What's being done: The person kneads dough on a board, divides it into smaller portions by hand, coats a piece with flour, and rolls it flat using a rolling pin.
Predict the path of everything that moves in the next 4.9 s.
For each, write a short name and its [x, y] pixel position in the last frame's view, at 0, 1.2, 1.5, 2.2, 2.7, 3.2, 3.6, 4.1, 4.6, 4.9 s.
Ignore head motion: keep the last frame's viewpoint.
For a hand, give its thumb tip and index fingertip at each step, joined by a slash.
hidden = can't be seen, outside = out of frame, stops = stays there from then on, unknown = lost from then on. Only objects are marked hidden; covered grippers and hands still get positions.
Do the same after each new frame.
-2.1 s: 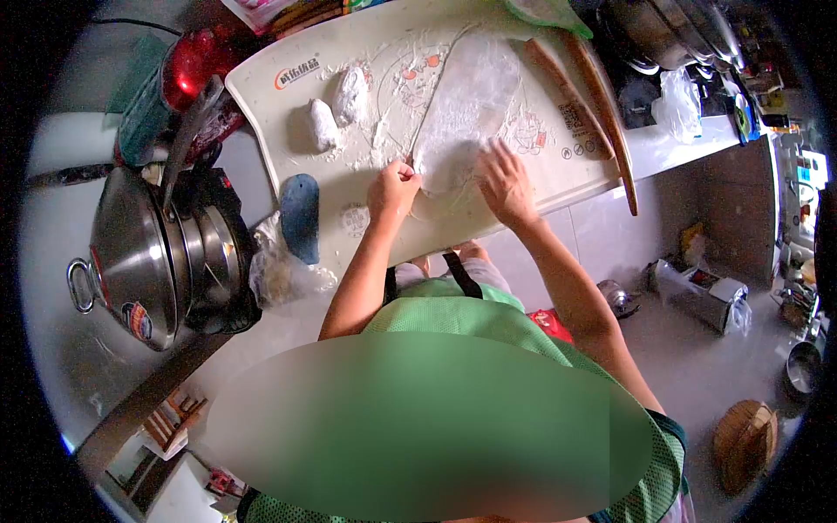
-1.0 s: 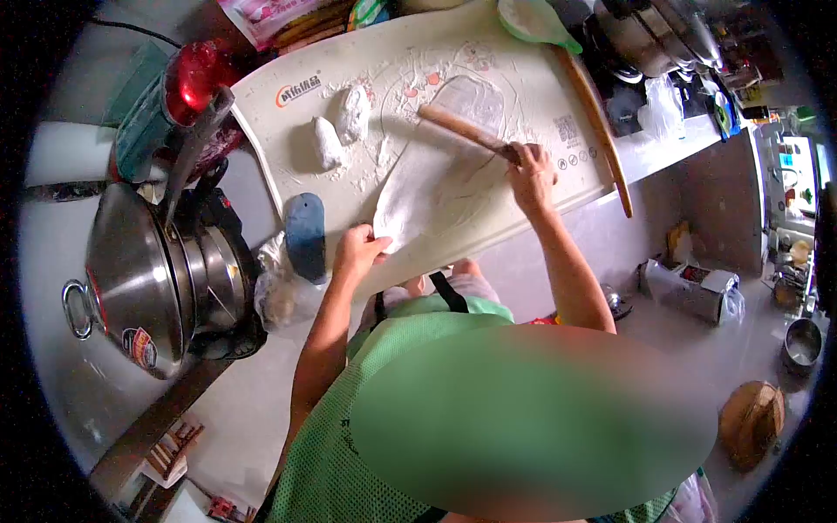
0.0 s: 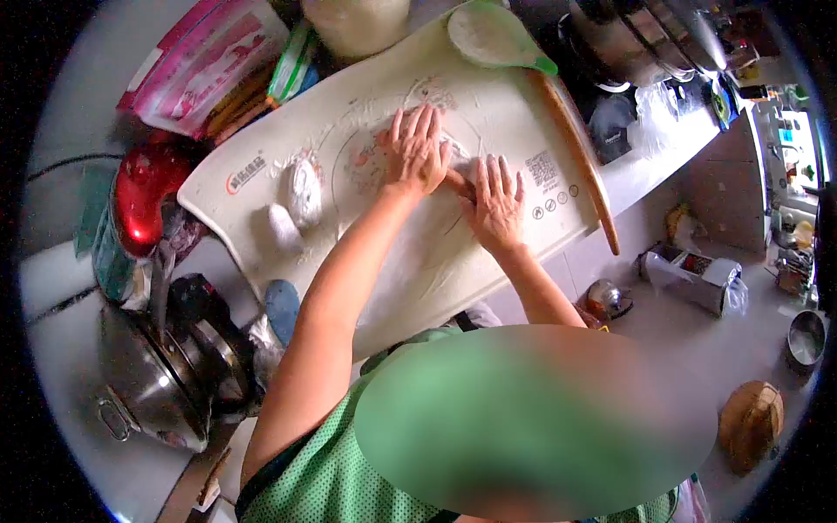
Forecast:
flattened dough sheet: [425, 229] [425, 229] [425, 229] [425, 229] [425, 229] [417, 196] [418, 201] [404, 218] stops
short wooden rolling pin: [452, 178] [457, 191] [475, 156] [499, 115] [500, 122] [490, 160] [473, 186] [457, 196] [474, 152] [470, 143]
left hand: [446, 142]/[436, 111] [450, 174]/[434, 135] [471, 109]/[462, 83] [470, 89]/[461, 76] [409, 188]/[386, 162] [371, 269]/[357, 272] [377, 276]/[379, 275] [375, 297]/[353, 269] [397, 277]/[363, 240] [397, 278]/[363, 242]
right hand: [464, 200]/[483, 161] [467, 216]/[477, 185] [490, 174]/[496, 146] [513, 132]/[524, 119] [521, 143]/[524, 127] [514, 192]/[519, 175] [497, 213]/[504, 197] [464, 210]/[472, 182] [435, 117]/[456, 90] [451, 126]/[451, 98]

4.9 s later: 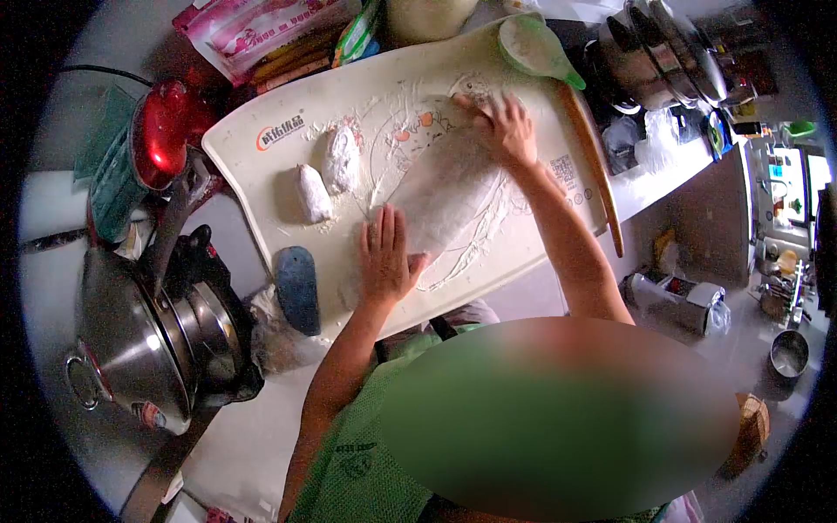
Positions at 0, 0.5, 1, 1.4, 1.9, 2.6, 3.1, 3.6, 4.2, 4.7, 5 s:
flattened dough sheet: [434, 199] [434, 199] [434, 199] [434, 199] [434, 199] [434, 199] [427, 193] [429, 198] [430, 201] [470, 165] [467, 162]
short wooden rolling pin: [507, 136] [480, 186] [491, 147] [503, 127] [503, 118] [545, 120] stops
smaller floured dough piece: [313, 194] [313, 194] [313, 194] [313, 194] [313, 194] [313, 194] [313, 194] [309, 193] [290, 204] stops
larger floured dough piece: [343, 158] [343, 158] [343, 158] [343, 158] [343, 158] [343, 158] [343, 158] [337, 146] [302, 166] stops
left hand: [425, 255]/[397, 214] [424, 255]/[397, 215] [427, 256]/[400, 212] [427, 255]/[399, 212] [426, 253]/[400, 209] [433, 250]/[400, 209] [423, 247]/[388, 217] [377, 175]/[352, 147] [364, 265]/[341, 262] [369, 119]/[355, 115] [503, 202]/[489, 223]
right hand: [489, 120]/[492, 95] [456, 178]/[456, 159] [447, 113]/[476, 91] [471, 85]/[485, 72] [483, 97]/[507, 81] [531, 119]/[540, 109] [474, 124]/[484, 112] [485, 123]/[488, 123] [501, 140]/[502, 144] [557, 173]/[552, 174] [556, 203]/[551, 208]

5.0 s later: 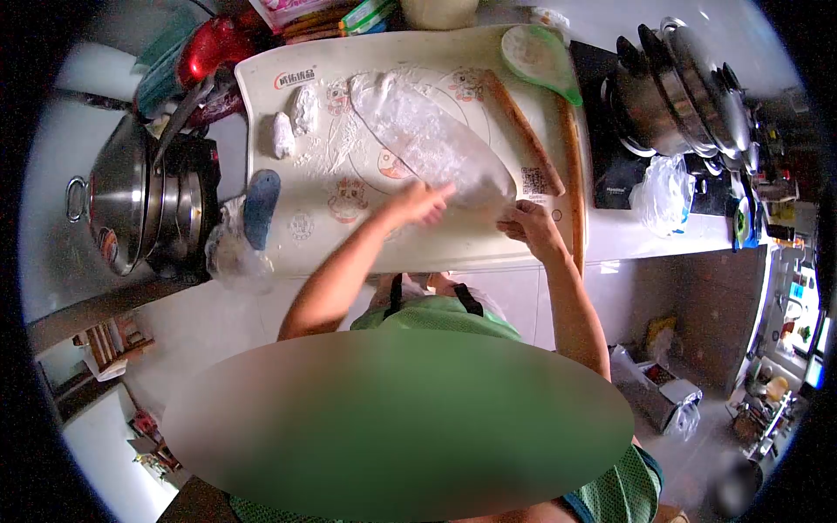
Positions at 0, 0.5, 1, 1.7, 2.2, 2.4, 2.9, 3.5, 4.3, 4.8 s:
short wooden rolling pin: [526, 132] [526, 132] [526, 132] [526, 132] [521, 136] [521, 136] [472, 214] [471, 211] [450, 177] [455, 167]
left hand: [452, 187]/[437, 207] [462, 210]/[465, 206] [468, 222]/[473, 223] [464, 215]/[469, 216] [476, 215]/[478, 215] [477, 220]/[480, 220] [457, 241]/[430, 227] [466, 247]/[433, 219] [448, 222]/[414, 194] [441, 184]/[414, 160]
right hand: [510, 207]/[506, 212] [524, 161]/[518, 176] [523, 56]/[525, 50] [480, 161]/[473, 156] [506, 114]/[512, 91] [513, 131]/[519, 112] [481, 213]/[468, 187] [481, 214]/[471, 177] [469, 196]/[465, 150] [479, 159]/[473, 138]

